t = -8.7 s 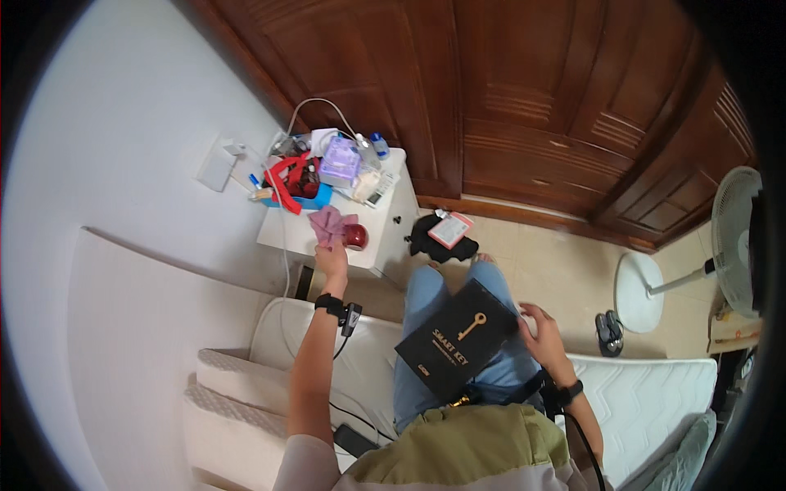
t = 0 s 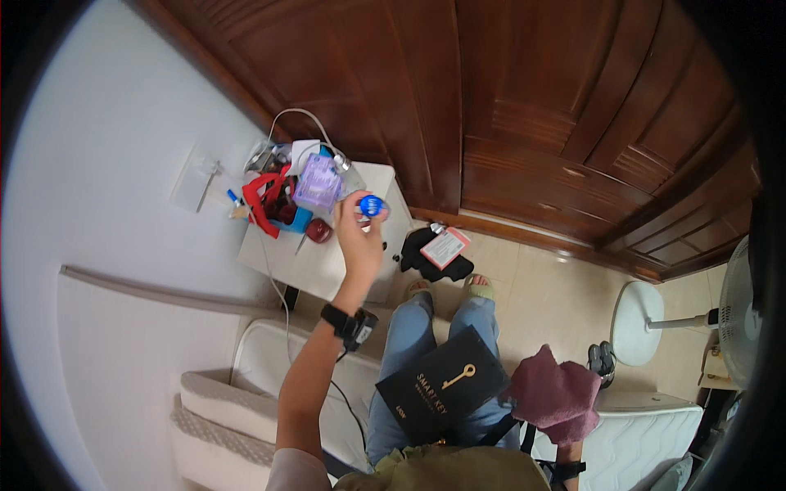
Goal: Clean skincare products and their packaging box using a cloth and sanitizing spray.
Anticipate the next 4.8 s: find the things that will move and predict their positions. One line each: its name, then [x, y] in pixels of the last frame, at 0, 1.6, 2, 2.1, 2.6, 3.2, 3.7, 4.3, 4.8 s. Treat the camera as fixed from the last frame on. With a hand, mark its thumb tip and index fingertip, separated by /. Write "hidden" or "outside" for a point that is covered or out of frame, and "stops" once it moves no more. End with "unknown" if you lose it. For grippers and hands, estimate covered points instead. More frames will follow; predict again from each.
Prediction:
black Smart Key box: [442, 385] [442, 385] [442, 385] [442, 385] [442, 385] [448, 376] [445, 391] [442, 390] [458, 377]
pink cloth: hidden hidden hidden hidden [558, 393] [485, 361] [479, 374] [476, 372] [498, 333]
small spray bottle with blue cap: [370, 209] [375, 169] [372, 170] stops
left hand: [383, 215]/[369, 197] [386, 175]/[364, 170] [385, 179]/[358, 172] [386, 190]/[355, 177] [358, 384]/[370, 392] [433, 402]/[412, 374] [465, 422]/[438, 376] [457, 428]/[434, 382] [451, 422]/[425, 379]

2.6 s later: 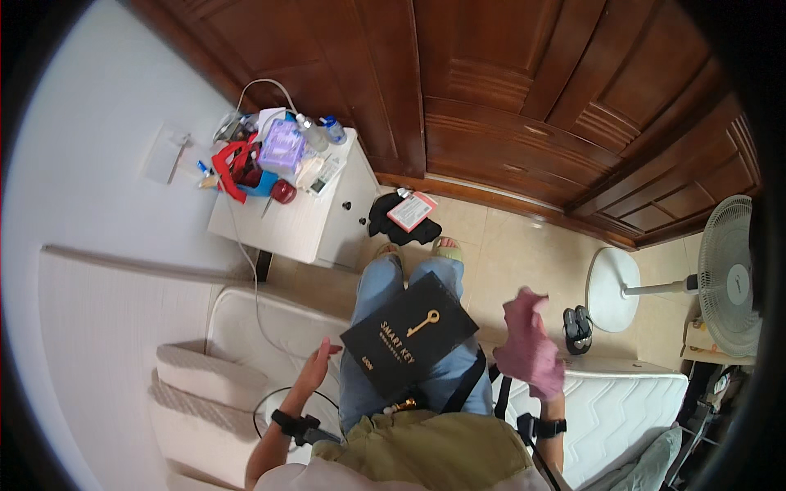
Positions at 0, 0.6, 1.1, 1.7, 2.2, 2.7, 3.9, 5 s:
black Smart Key box: [409, 334] [414, 327] [409, 339] [406, 338] [423, 326] [410, 320] [391, 321] [420, 300]
pink cloth: [529, 346] [452, 313] [444, 322] [439, 317] [465, 283] [463, 310] [427, 304] [418, 305]
left hand: [326, 340]/[340, 349] [398, 353]/[378, 326] [431, 372]/[402, 324] [424, 379]/[397, 329] [418, 374]/[389, 328] [408, 361]/[384, 322] [378, 333]/[384, 320] [378, 325]/[383, 310]
right hand: [529, 325]/[523, 305] [440, 339]/[452, 294] [417, 343]/[417, 296] [417, 326]/[420, 282] [457, 264]/[446, 250] [449, 338]/[450, 298] [414, 329]/[393, 293] [394, 321]/[372, 285]

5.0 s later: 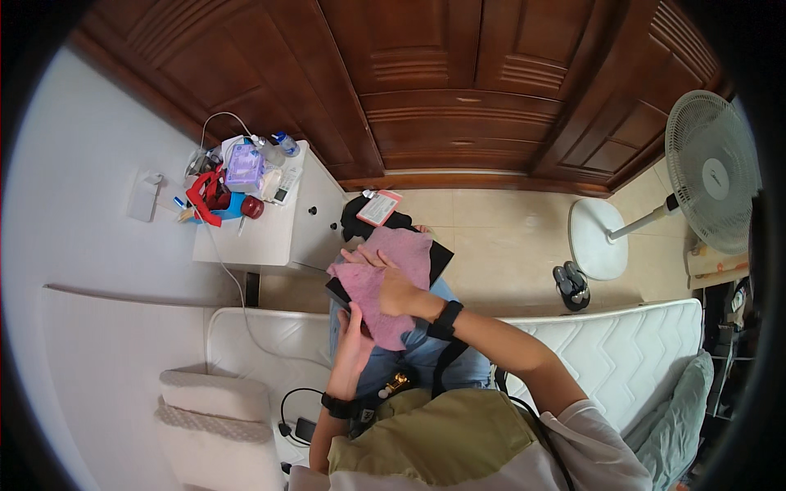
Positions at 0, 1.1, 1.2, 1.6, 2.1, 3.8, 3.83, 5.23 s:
black Smart Key box: [387, 276] [412, 270] [416, 261] [393, 302] [400, 313] [408, 353] [412, 348] [452, 336]
pink cloth: [386, 280] [387, 265] [386, 275] [421, 262] [443, 245] [425, 314] [425, 300] [476, 299]
left hand: [350, 305]/[355, 294] [390, 343]/[369, 303] [389, 350]/[374, 315] [393, 336]/[369, 303] [384, 351]/[369, 317] [405, 374]/[380, 342] [404, 374]/[379, 342] [394, 374]/[374, 342]
right hand: [367, 301]/[338, 270] [350, 298]/[337, 282] [352, 303]/[350, 297] [417, 242]/[413, 241] [429, 241]/[421, 245] [421, 319]/[408, 312] [425, 308]/[410, 307] [487, 256]/[448, 286]

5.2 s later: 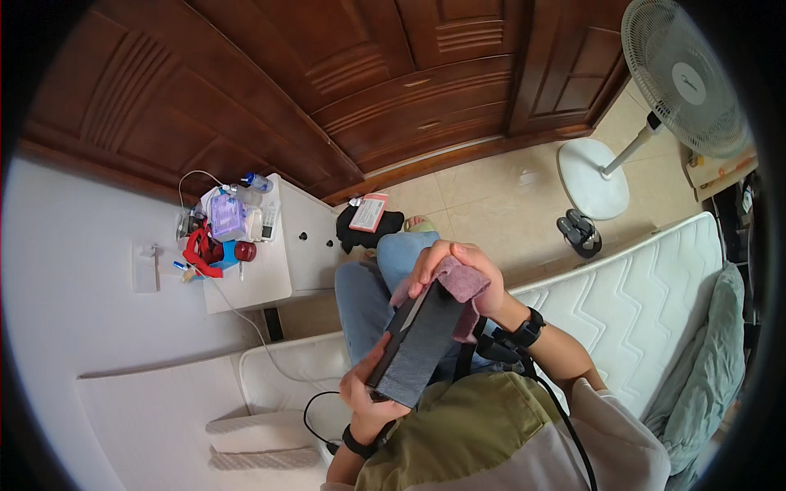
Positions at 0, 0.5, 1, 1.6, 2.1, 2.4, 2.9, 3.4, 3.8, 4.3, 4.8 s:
black Smart Key box: [420, 341] [409, 340] [413, 333] [419, 350] [416, 343] [394, 368] [389, 360] [360, 329] [357, 333] [361, 334] [365, 351]
pink cloth: [458, 288] [469, 314] [457, 248] [467, 268] [452, 286] [414, 320] [434, 321] [456, 275] [368, 274] [364, 329] [430, 299]
left hand: [405, 376]/[376, 352] [401, 373]/[395, 357] [432, 352]/[412, 319] [428, 363]/[414, 347] [404, 379]/[386, 341] [419, 359]/[388, 334] [387, 390]/[362, 370] [404, 350]/[399, 324] [331, 335]/[323, 329] [317, 327]/[347, 313] [323, 370]/[348, 343]
right hand: [458, 242]/[427, 282] [436, 288]/[426, 291] [424, 303]/[417, 296] [442, 302]/[448, 297] [452, 254]/[422, 264] [395, 317]/[365, 309] [408, 296]/[376, 304] [455, 236]/[449, 246] [384, 233]/[371, 236] [365, 335]/[352, 299] [433, 304]/[427, 289]

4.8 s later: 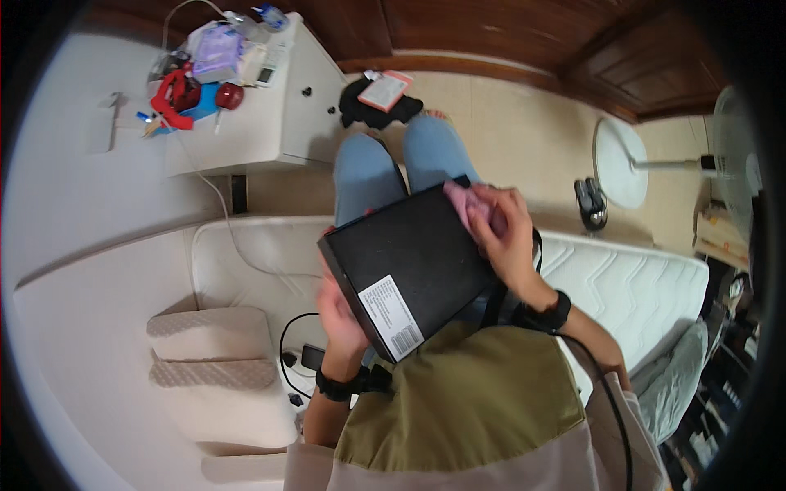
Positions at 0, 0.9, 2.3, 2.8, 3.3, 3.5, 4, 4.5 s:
black Smart Key box: [411, 268] [447, 228] [453, 217] [463, 224] [470, 218] [495, 211] [476, 215] [465, 218]
pink cloth: [473, 209] [348, 227] [513, 142] [461, 196] [480, 209] [449, 259] [458, 254] [553, 191]
left hand: [310, 272]/[347, 237] [381, 363]/[354, 289] [407, 309]/[349, 252] [373, 273]/[377, 249] [374, 260]/[392, 243] [360, 258]/[397, 232] [380, 258]/[399, 243] [388, 258]/[398, 242]
right hand: [473, 216]/[474, 195] [366, 248]/[373, 236] [504, 151]/[503, 148] [463, 215]/[451, 199] [491, 231]/[490, 223] [408, 296]/[398, 277] [441, 303]/[431, 296] [545, 204]/[541, 200]

